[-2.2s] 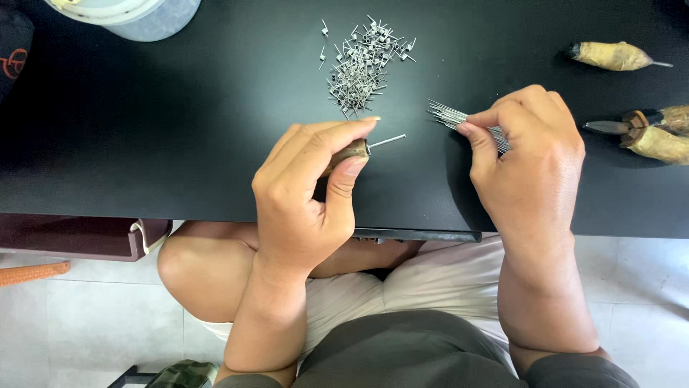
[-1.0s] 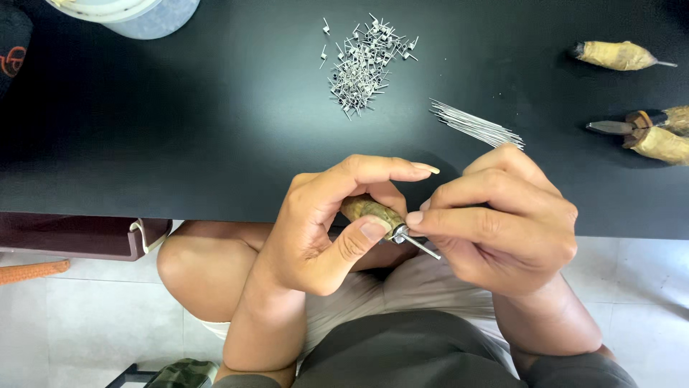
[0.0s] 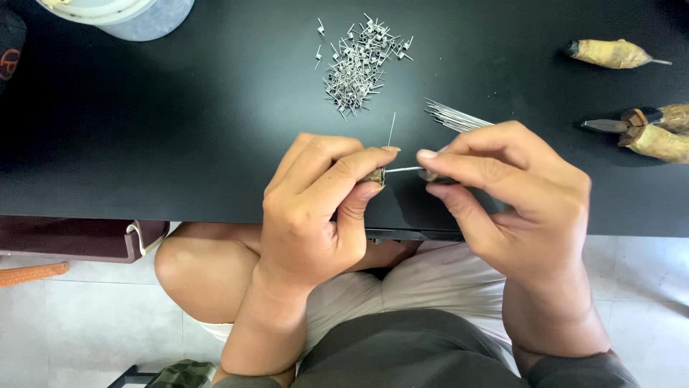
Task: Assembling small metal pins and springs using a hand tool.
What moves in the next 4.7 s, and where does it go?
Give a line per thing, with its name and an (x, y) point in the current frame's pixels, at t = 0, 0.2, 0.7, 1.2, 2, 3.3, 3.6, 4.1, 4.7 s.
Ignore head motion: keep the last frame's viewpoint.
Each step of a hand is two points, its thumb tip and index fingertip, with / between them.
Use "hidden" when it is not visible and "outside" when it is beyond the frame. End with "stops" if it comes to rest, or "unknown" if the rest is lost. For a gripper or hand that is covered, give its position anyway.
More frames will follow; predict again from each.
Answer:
wooden-handled tool with metal rod: (374, 175) (371, 176) (392, 193) (392, 195) (394, 188) (370, 169) (325, 152) (354, 163) (388, 223)
black cylindrical winding tool: (435, 172) (434, 169) (420, 186) (439, 187) (432, 185) (432, 161) hidden hidden hidden
thin metal spring wire: (391, 135) (387, 139) (408, 233) (405, 225) (407, 166) (399, 161) hidden hidden hidden
left hand: (371, 176)/(392, 154) (368, 176)/(389, 158) (391, 191)/(404, 163) (395, 197)/(425, 173) (376, 184)/(386, 186) (381, 174)/(360, 148) (351, 126)/(338, 118) (361, 160)/(371, 125) (387, 224)/(422, 173)
right hand: (433, 167)/(425, 158) (448, 159)/(428, 171) (440, 190)/(438, 180) (454, 193)/(424, 175) (443, 196)/(434, 174) (426, 164)/(407, 136) (468, 130)/(482, 100) (473, 123)/(480, 129) (434, 203)/(416, 226)

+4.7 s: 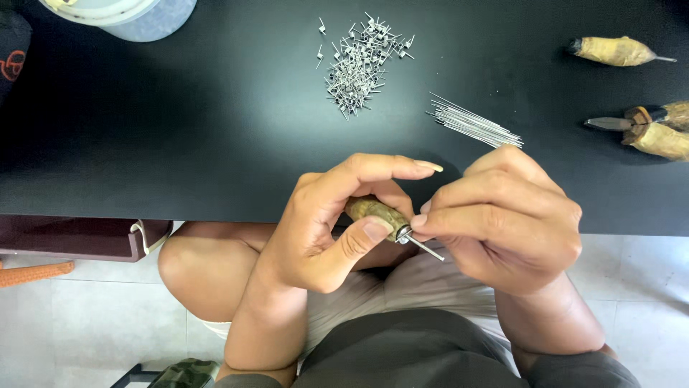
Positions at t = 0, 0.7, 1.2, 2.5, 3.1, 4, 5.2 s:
wooden-handled tool with metal rod: (388, 221) (391, 221) (376, 184) (406, 193) (410, 199) (402, 179) (375, 184)
black cylindrical winding tool: hidden hidden (440, 176) (438, 193) (440, 192) (431, 176) (496, 172)
thin metal spring wire: (411, 231) (417, 216) (393, 131) (410, 168) (412, 170) (414, 173) hidden
left hand: (387, 222)/(422, 171) (387, 234)/(423, 198) (366, 173)/(395, 160) (388, 189)/(402, 191) (377, 178)/(429, 167) (381, 167)/(391, 185) (377, 179)/(398, 140)
right hand: (434, 201)/(417, 225) (449, 197)/(429, 227) (436, 177)/(447, 175) (461, 206)/(448, 192) (467, 170)/(463, 221) (450, 165)/(443, 200) (443, 153)/(443, 164)

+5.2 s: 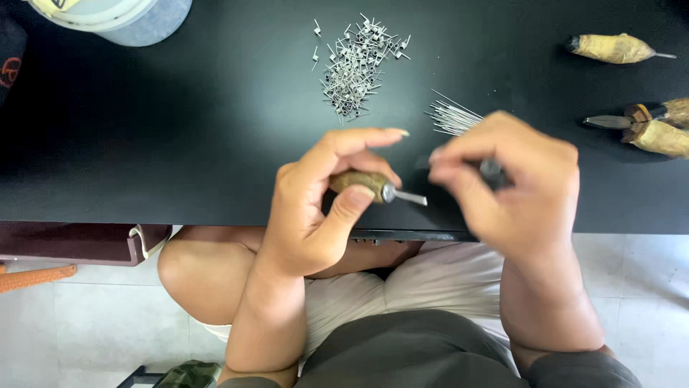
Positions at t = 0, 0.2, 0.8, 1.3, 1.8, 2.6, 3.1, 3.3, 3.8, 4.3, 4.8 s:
wooden-handled tool with metal rod: (369, 186) (377, 216) (377, 217) (371, 193) (385, 201) (364, 197) (359, 190) (384, 186) (381, 183) (350, 157) (333, 148)
black cylindrical winding tool: (492, 171) (483, 173) (454, 180) (428, 186) (421, 194) (432, 191) (428, 184) (419, 178) (424, 176) (465, 141) hidden
thin metal spring wire: (422, 163) (404, 222) (420, 189) (390, 152) (399, 219) (400, 212) (399, 201) (396, 196) (398, 186) (373, 143) hidden
left hand: (370, 181)/(391, 141) (374, 213)/(407, 161) (370, 223)/(410, 202) (365, 189)/(389, 174) (372, 199)/(382, 189) (370, 183)/(417, 171) (358, 176)/(414, 166) (369, 170)/(398, 166) (363, 166)/(389, 170) (356, 147)/(361, 151) (333, 145)/(347, 121)
right hand: (438, 153)/(438, 165) (423, 198)/(412, 216) (435, 183)/(444, 187) (440, 182)/(431, 193) (443, 172)/(438, 194) (463, 180)/(445, 223) (461, 169)/(435, 217) (447, 169)/(435, 173) (419, 177)/(421, 163) (460, 152)/(450, 136) (467, 124)/(474, 133)

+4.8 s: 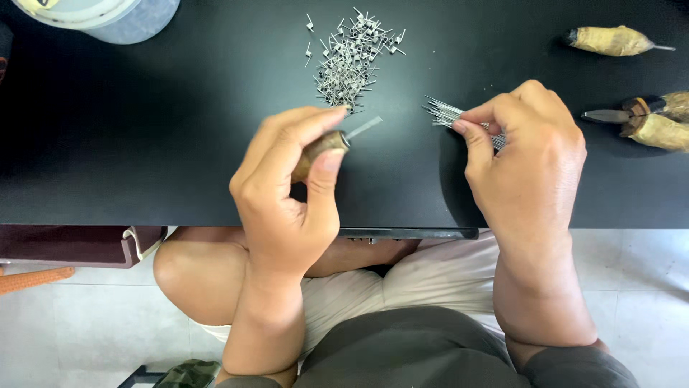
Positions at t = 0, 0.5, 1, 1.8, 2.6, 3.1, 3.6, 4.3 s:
wooden-handled tool with metal rod: (327, 147) (346, 159) (351, 163) (379, 218) (371, 183) (384, 202) (356, 192) (387, 188)
black cylindrical winding tool: hidden hidden hidden hidden (437, 172) (421, 196) (425, 185) (426, 184)
thin metal spring wire: hidden hidden hidden (404, 224) (386, 128) (402, 235) (394, 216) (401, 165)
left hand: (327, 144)/(341, 119) (349, 157)/(364, 128) (356, 159)/(373, 137) (378, 221)/(415, 173) (361, 171)/(390, 154) (381, 206)/(400, 177) (402, 207)/(404, 169) (366, 180)/(379, 185)
right hand: (464, 120)/(472, 129) (475, 116)/(469, 119) (461, 121)/(466, 129) (433, 198)/(410, 221) (441, 174)/(443, 180) (415, 210)/(434, 195) (401, 214)/(423, 144) (438, 191)/(426, 168)

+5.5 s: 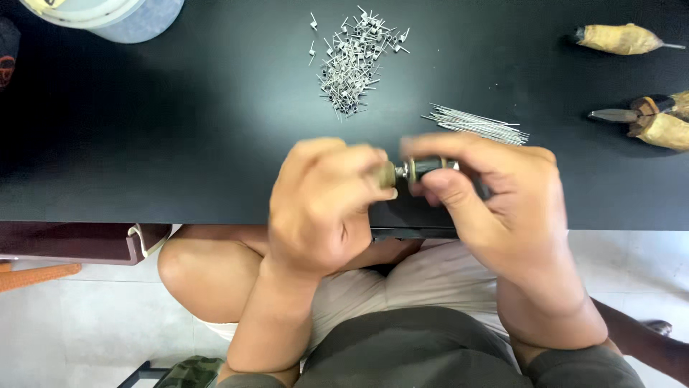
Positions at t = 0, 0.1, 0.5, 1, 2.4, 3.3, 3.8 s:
wooden-handled tool with metal rod: (382, 175) (362, 164) (329, 145) (335, 154) (385, 214) (396, 204) (394, 212)
black cylindrical winding tool: (430, 168) (445, 152) hidden hidden hidden (427, 197) (437, 190)
thin metal spring wire: (402, 170) (390, 156) hidden hidden hidden hidden hidden
thin metal spring wire: hidden hidden hidden hidden (411, 209) (411, 246) (404, 216)
left hand: (361, 175)/(385, 186) (371, 173)/(352, 158) (353, 126)/(340, 120) (339, 155)/(349, 115) (379, 227)/(417, 187) (387, 193)/(410, 176) (370, 196)/(416, 172)
right hand: (427, 166)/(409, 150) (440, 153)/(414, 122) (460, 128)/(469, 123) (453, 125)/(472, 100) (428, 194)/(427, 211) (444, 205)/(445, 192) (440, 214)/(422, 166)

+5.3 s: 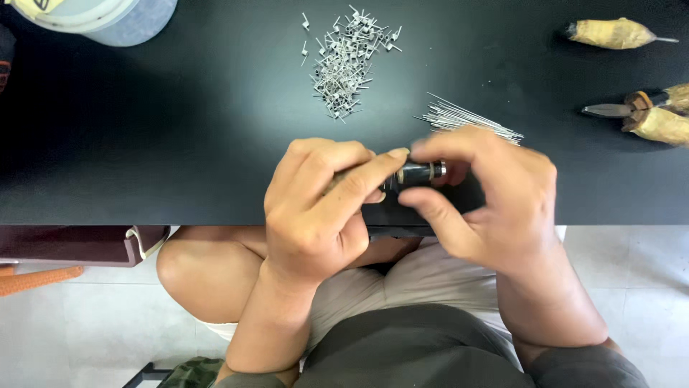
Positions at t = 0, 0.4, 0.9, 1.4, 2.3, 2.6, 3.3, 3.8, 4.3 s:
wooden-handled tool with metal rod: (350, 177) (367, 171) (307, 134) (357, 182) (376, 217) (369, 183) (381, 204) (358, 204) (388, 197)
black cylindrical winding tool: (420, 172) (422, 162) (463, 162) (502, 162) (460, 170) (446, 173) (416, 198) (426, 192) (420, 184)
thin metal spring wire: (389, 185) (392, 165) hidden hidden hidden hidden hidden hidden hidden
thin metal spring wire: hidden hidden hidden (430, 142) (406, 208) (386, 126) (398, 242) hidden hidden
left hand: (351, 160)/(400, 153) (368, 179)/(366, 167) (322, 123)/(308, 115) (352, 174)/(380, 138) (373, 225)/(411, 195) (357, 172)/(383, 157) (374, 206)/(396, 180) (380, 187)/(410, 174) (356, 177)/(403, 163)
right hand: (402, 189)/(424, 154) (416, 163)/(402, 136) (455, 127)/(466, 125) (448, 140)/(445, 149) (429, 178)/(433, 194) (427, 185)/(437, 156) (420, 220)/(441, 194) (454, 177)/(443, 215) (449, 170)/(447, 207)

